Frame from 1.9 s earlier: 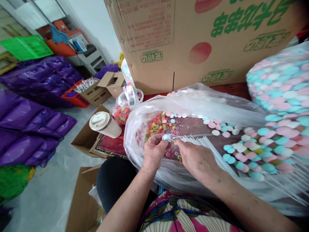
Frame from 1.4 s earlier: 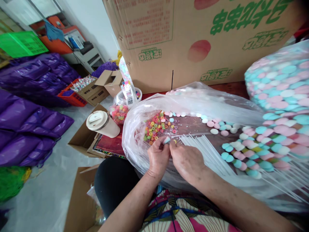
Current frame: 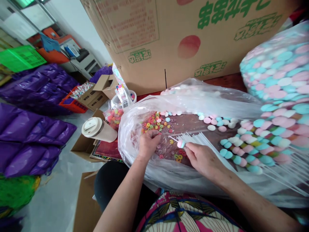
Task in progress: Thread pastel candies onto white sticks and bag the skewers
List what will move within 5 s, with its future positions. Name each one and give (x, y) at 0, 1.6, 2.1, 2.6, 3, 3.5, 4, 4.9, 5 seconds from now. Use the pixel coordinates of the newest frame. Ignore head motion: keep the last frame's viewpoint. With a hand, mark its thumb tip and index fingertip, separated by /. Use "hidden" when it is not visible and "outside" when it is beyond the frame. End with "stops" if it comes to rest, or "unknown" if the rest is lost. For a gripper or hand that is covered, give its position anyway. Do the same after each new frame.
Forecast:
white skewer stick: (179, 142) (173, 124) (168, 113) (170, 122) (173, 135) (169, 148) (164, 138) (167, 150) (167, 150)
blue and pink sandwich candy: (181, 144) (174, 124) (167, 113) (169, 122) (172, 133) (163, 133) (163, 136) (167, 150) (166, 150)
pastel sandwich candy: hidden hidden hidden (160, 139) (157, 139) (157, 139) (159, 143) (156, 142) (155, 143)
left hand: (160, 135)/(161, 134) (163, 128)/(165, 124) (157, 124)/(158, 123) (159, 137)/(159, 136) (156, 139)/(156, 137) (162, 143)/(158, 135) (162, 147)/(162, 140) (157, 148)/(157, 140) (157, 148)/(158, 141)
right hand: (185, 149)/(186, 155) (177, 129)/(174, 133) (170, 116)/(168, 116) unknown

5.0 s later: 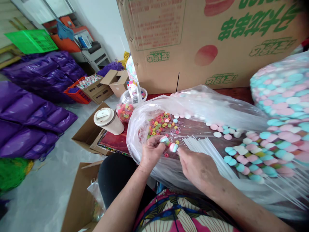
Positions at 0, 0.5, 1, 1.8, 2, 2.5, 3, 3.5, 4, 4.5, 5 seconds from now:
white skewer stick: (175, 148) (174, 145) (163, 149) (182, 140) (182, 142) (184, 139) (184, 138) (184, 141) (209, 125) (204, 126) (198, 126)
blue and pink sandwich candy: (174, 148) (174, 145) (165, 151) (184, 141) (184, 143) (185, 140) (185, 140) (186, 142) (210, 126) (205, 126) (197, 127)
pastel sandwich candy: (164, 139) (168, 139) (172, 138) (177, 136) (178, 139) (179, 135) (179, 135) (180, 137) (205, 121) (203, 120) (200, 118)
left hand: (166, 144)/(167, 138) (161, 139)/(158, 133) (164, 139)/(166, 145) (172, 131)/(172, 129) (171, 135)/(171, 132) (172, 131)/(175, 129) (174, 130)/(173, 131) (183, 131)/(178, 132) (175, 120)/(176, 120) (190, 123)/(188, 123) (188, 142)/(185, 134)
right hand: (184, 157)/(181, 157) (176, 151)/(174, 158) (169, 155)/(164, 159) (188, 146)/(189, 152) (190, 149)/(188, 154) (190, 146)/(189, 152) (190, 145)/(189, 151) (191, 149)/(188, 153) (213, 131)/(211, 130) unknown

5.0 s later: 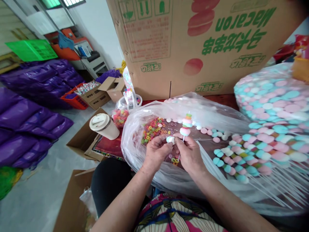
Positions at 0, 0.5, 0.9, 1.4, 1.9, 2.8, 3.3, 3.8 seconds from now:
white skewer stick: (185, 130) (180, 152) (175, 150) (176, 151) (172, 152) (163, 149) outside hidden
blue and pink sandwich candy: (185, 131) (182, 153) (176, 152) (177, 152) (173, 154) (165, 152) hidden hidden
pastel sandwich candy: (187, 122) (174, 147) (169, 146) (170, 146) (168, 147) (162, 146) hidden hidden
white and blue sandwich candy: (170, 139) (161, 137) (158, 138) (159, 138) (161, 141) (159, 141) hidden hidden
left hand: (176, 144)/(174, 138) (163, 139)/(160, 134) (160, 142)/(158, 135) (160, 144)/(159, 135) (161, 146)/(162, 138) (170, 143)/(165, 142) (176, 142)/(173, 139) (172, 150)/(173, 149)
right hand: (174, 138)/(172, 138) (184, 159)/(190, 168) (182, 158)/(182, 166) (183, 159)/(183, 167) (179, 160)/(177, 167) (166, 162)/(161, 158) outside (217, 159)/(220, 166)

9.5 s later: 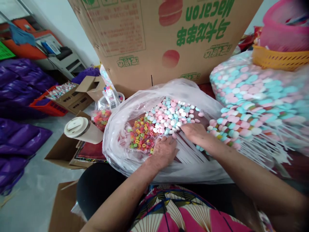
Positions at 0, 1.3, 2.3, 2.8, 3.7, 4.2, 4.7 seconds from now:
white skewer stick: (184, 135) (161, 150) (157, 148) (155, 132) (170, 131) (157, 136) (154, 137)
left hand: (177, 148)/(175, 140) (150, 154)/(151, 153) (144, 158)/(144, 156) (151, 147)/(153, 148) (150, 142)/(149, 141) stops
right hand: (186, 127)/(183, 130) (165, 152)/(165, 154) (156, 155)/(157, 155) (158, 133)/(158, 132) (172, 131)/(173, 133) (150, 140)/(148, 142) (151, 140)/(148, 140)

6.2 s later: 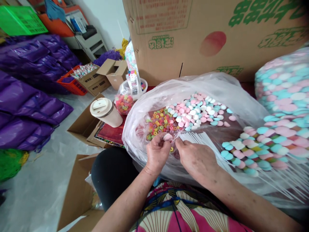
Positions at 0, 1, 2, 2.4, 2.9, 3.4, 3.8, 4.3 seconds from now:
white skewer stick: (175, 139) (192, 139) (192, 139) (190, 145) (181, 145) (195, 139) (189, 143) (191, 143)
white and pink sandwich candy: (168, 137) (193, 140) (194, 140) (191, 146) (180, 145) (196, 140) (190, 143) (192, 143)
left hand: (169, 141)/(169, 134) (167, 141)/(167, 133) (177, 146)/(177, 147) (169, 133)/(168, 133) (174, 142)/(173, 140) (181, 156)/(185, 154) (167, 139)/(165, 137) (172, 132)/(169, 132)
right hand: (184, 148)/(178, 143) (193, 148)/(189, 151) (198, 146)/(196, 152) (195, 151)/(194, 155) (188, 153)/(184, 154) (200, 147)/(199, 152) (195, 149)/(194, 155) (195, 150)/(194, 155)

